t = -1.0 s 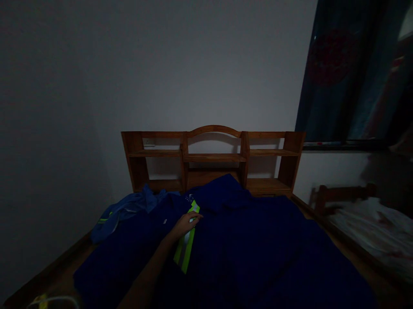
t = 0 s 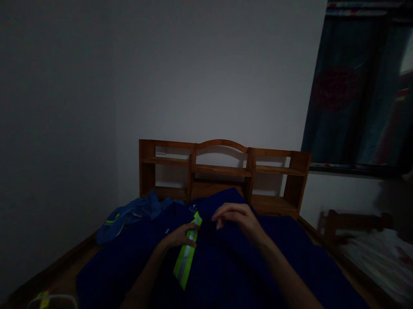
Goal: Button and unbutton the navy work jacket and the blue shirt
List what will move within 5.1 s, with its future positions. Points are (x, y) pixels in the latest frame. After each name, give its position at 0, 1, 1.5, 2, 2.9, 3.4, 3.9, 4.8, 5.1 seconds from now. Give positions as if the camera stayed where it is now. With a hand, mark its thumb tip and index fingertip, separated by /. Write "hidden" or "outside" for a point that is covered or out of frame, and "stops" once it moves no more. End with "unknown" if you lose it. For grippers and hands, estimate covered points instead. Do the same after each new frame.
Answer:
navy work jacket with reflective stripe: (223, 257) (222, 264) stops
left hand: (195, 246)/(201, 229) (197, 232)/(208, 230) (201, 237)/(201, 235) (198, 236)/(203, 235) (196, 243)/(204, 239) (197, 241)/(202, 238) (200, 230)/(202, 228) (231, 240)/(230, 239) (227, 241)/(228, 239)

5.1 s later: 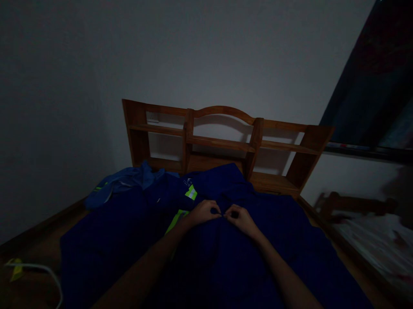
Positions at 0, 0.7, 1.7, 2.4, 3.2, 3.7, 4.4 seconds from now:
navy work jacket with reflective stripe: (212, 239) (213, 238) (213, 239) (213, 237) (218, 232) (215, 234) (215, 234)
left hand: (221, 216)/(222, 214) (221, 215)/(223, 212) (221, 213)/(225, 210) (209, 194)/(210, 193) (247, 210)/(246, 207) (241, 209)/(243, 209) (238, 210)/(242, 207)
right hand: (227, 215)/(226, 216) (228, 216)/(225, 216) (228, 210)/(230, 212) (239, 220)/(234, 205) (253, 206)/(248, 206) (248, 210)/(245, 208) (245, 213)/(242, 212)

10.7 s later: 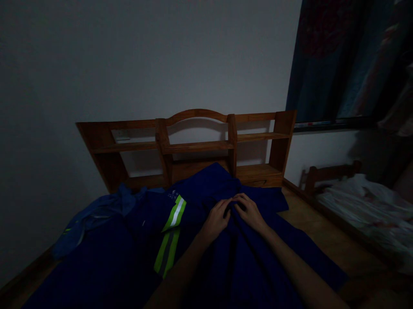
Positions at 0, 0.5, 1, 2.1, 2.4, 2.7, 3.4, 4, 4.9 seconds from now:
left hand: (230, 210)/(235, 199) (225, 206)/(232, 206) (227, 208)/(230, 205) (228, 208)/(231, 205) (227, 207)/(231, 204) (226, 206)/(230, 204) (210, 199)/(212, 197) (229, 206)/(234, 198) (231, 208)/(234, 206)
right hand: (237, 204)/(232, 202) (234, 207)/(231, 206) (234, 207)/(231, 208) (233, 204)/(232, 204) (233, 204)/(232, 204) (233, 204)/(231, 203) (246, 198)/(245, 203) (240, 204)/(239, 204) (236, 206)/(238, 207)

